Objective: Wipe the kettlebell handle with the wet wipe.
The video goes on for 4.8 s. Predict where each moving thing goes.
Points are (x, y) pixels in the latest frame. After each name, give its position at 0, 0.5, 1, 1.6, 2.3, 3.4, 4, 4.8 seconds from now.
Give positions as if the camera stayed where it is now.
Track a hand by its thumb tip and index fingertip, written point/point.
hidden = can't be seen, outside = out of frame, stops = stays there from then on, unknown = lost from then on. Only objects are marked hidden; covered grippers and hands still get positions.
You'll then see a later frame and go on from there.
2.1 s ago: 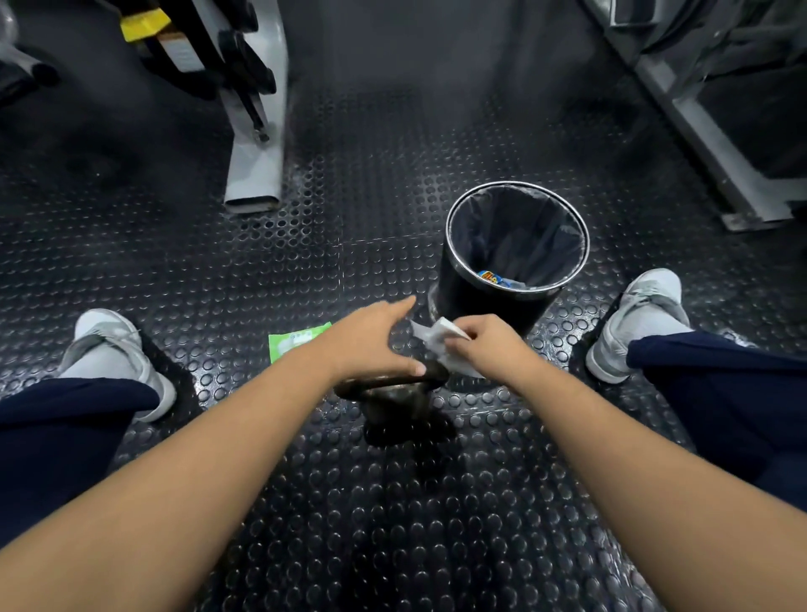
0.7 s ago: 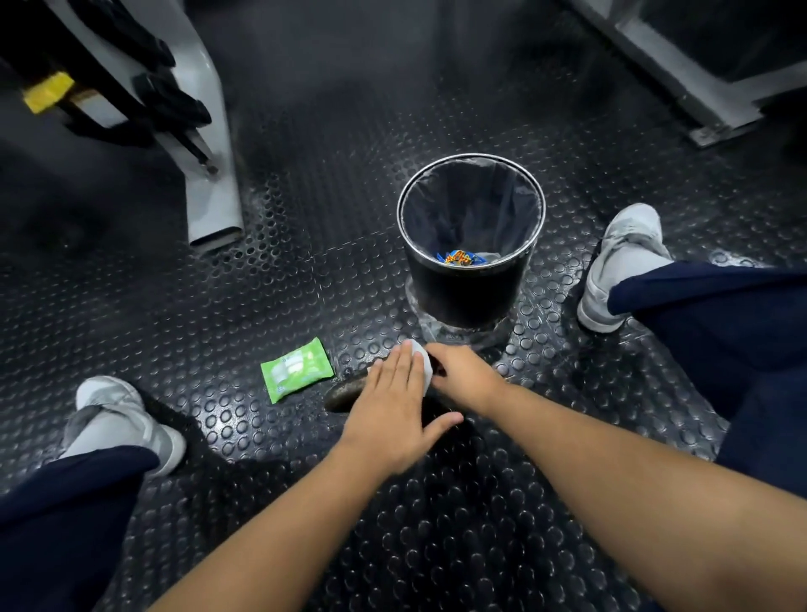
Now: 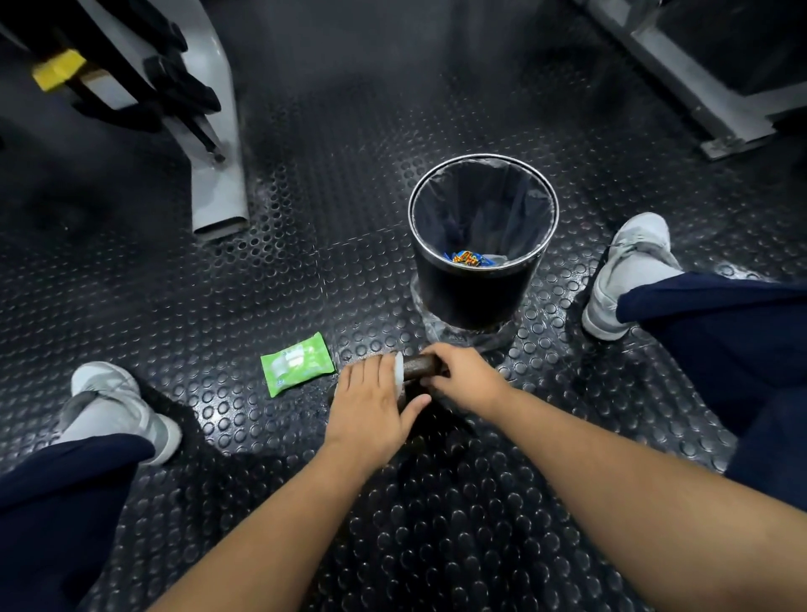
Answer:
white wet wipe: (398, 374) (436, 367) (396, 370) (363, 386) (370, 381) (410, 361) (365, 388) (379, 382)
left hand: (425, 391)/(388, 356) (443, 394)/(427, 344) (440, 395)/(385, 352) (407, 411)/(360, 364) (416, 421)/(355, 358) (458, 397)/(397, 342) (403, 408)/(341, 356) (425, 407)/(363, 350)

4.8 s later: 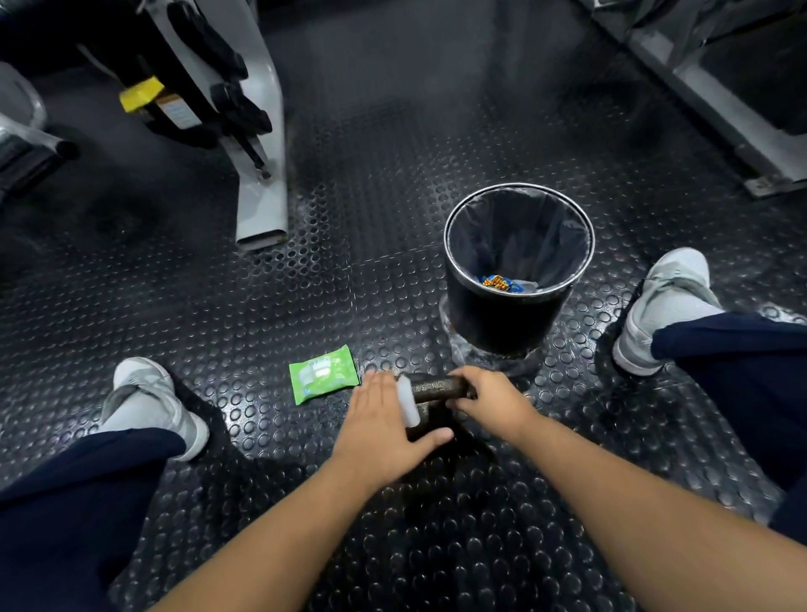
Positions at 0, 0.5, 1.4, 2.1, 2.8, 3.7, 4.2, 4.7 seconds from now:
white wet wipe: (406, 399) (466, 382) (443, 387) (444, 386) (390, 402) (393, 403) (460, 382) (391, 404)
left hand: (450, 428)/(392, 366) (501, 462)/(459, 362) (426, 394)/(440, 357) (420, 394)/(433, 350) (368, 407)/(386, 366) (384, 398)/(390, 369) (442, 388)/(446, 351) (385, 400)/(387, 370)

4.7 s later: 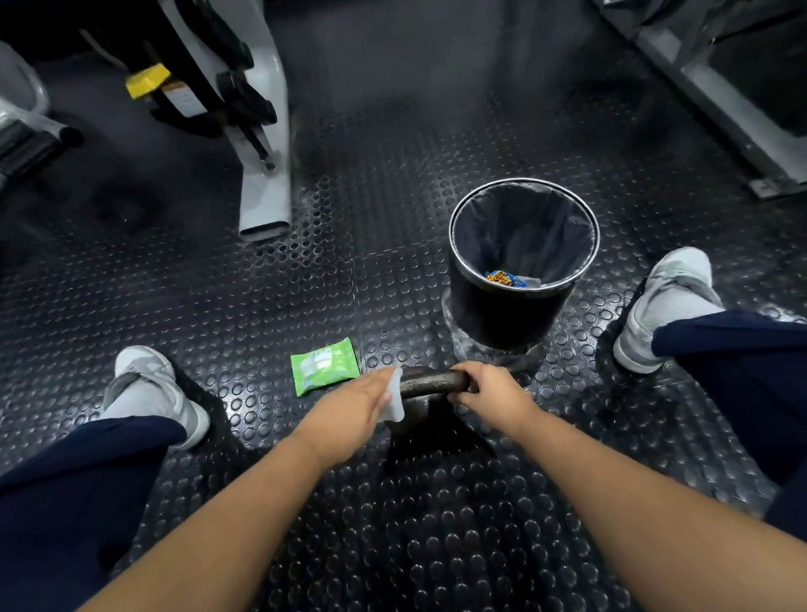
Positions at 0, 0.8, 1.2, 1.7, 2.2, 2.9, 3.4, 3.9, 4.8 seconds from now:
white wet wipe: (393, 395) (400, 395) (458, 379) (396, 398) (443, 381) (436, 386) (425, 391) (394, 399) (409, 389)
left hand: (387, 391)/(389, 362) (396, 387)/(401, 364) (446, 384)/(446, 374) (389, 387)/(394, 361) (430, 378)/(437, 344) (427, 378)/(429, 354) (418, 379)/(421, 375) (390, 379)/(392, 364) (400, 385)/(404, 354)

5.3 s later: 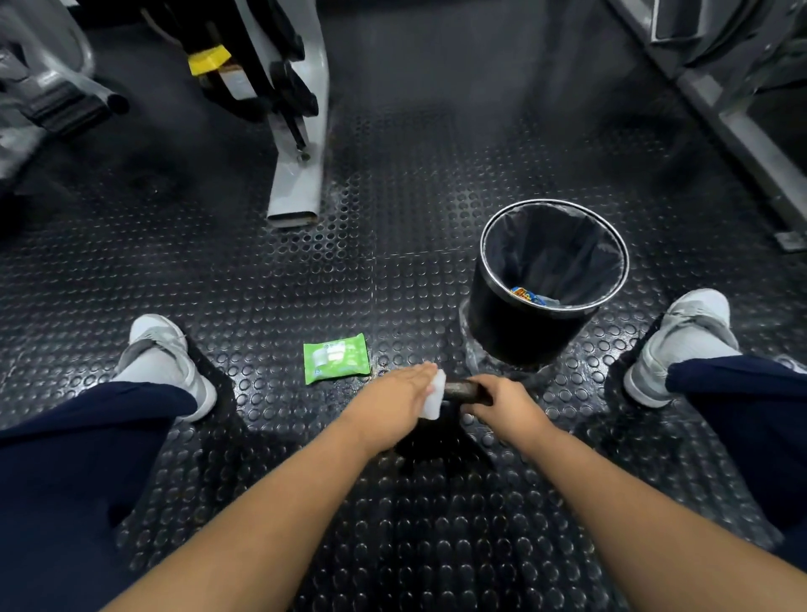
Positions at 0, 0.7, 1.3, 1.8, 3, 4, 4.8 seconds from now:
white wet wipe: (434, 395) (466, 392) (453, 394) (407, 391) (430, 394) (418, 394) (416, 395)
left hand: (428, 381)/(433, 358) (456, 383)/(459, 361) (444, 382)/(446, 361) (396, 392)/(414, 359) (427, 384)/(435, 360) (412, 386)/(422, 357) (410, 387)/(417, 360)

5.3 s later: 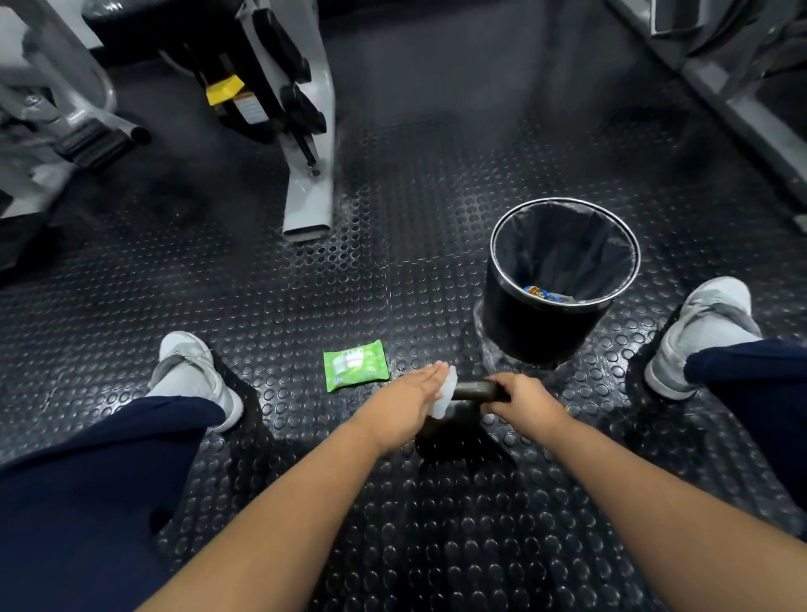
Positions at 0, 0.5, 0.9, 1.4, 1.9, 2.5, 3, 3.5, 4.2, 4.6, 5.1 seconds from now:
white wet wipe: (445, 392) (482, 387) (423, 393) (489, 386) (419, 401) (476, 380) (427, 391) (494, 382) (494, 379) (427, 394) (471, 387)
left hand: (432, 385)/(443, 356) (471, 384)/(477, 353) (415, 393)/(425, 362) (479, 385)/(486, 354) (418, 382)/(421, 370) (513, 385)/(464, 385) (461, 398)/(433, 383) (548, 411)/(487, 381) (550, 419)/(492, 378) (451, 382)/(425, 376) (477, 399)/(466, 379)

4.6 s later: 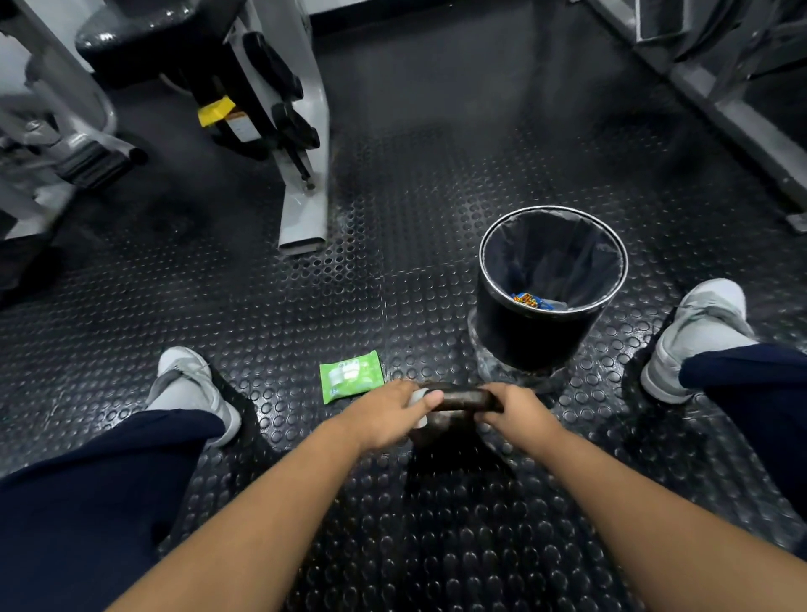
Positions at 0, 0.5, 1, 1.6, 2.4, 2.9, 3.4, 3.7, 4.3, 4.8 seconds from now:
white wet wipe: (419, 405) (463, 397) (472, 394) (415, 397) (418, 401) (483, 393) (400, 398) (481, 394) (429, 394) (430, 394)
left hand: (441, 393)/(417, 386) (468, 409)/(459, 389) (489, 406)/(465, 406) (430, 401)/(416, 386) (429, 409)/(421, 396) (493, 418)/(477, 387) (480, 415)/(458, 396) (494, 415)/(474, 390) (508, 413)/(483, 392) (449, 402)/(431, 401)
right hand: (481, 421)/(475, 403) (482, 422)/(474, 405) (488, 420)/(477, 405) (480, 419)/(475, 405) (480, 421)/(474, 407) (491, 420)/(476, 409) (489, 422)/(478, 410) (490, 417)/(478, 409) (499, 407)/(488, 398) (481, 422)/(473, 406)

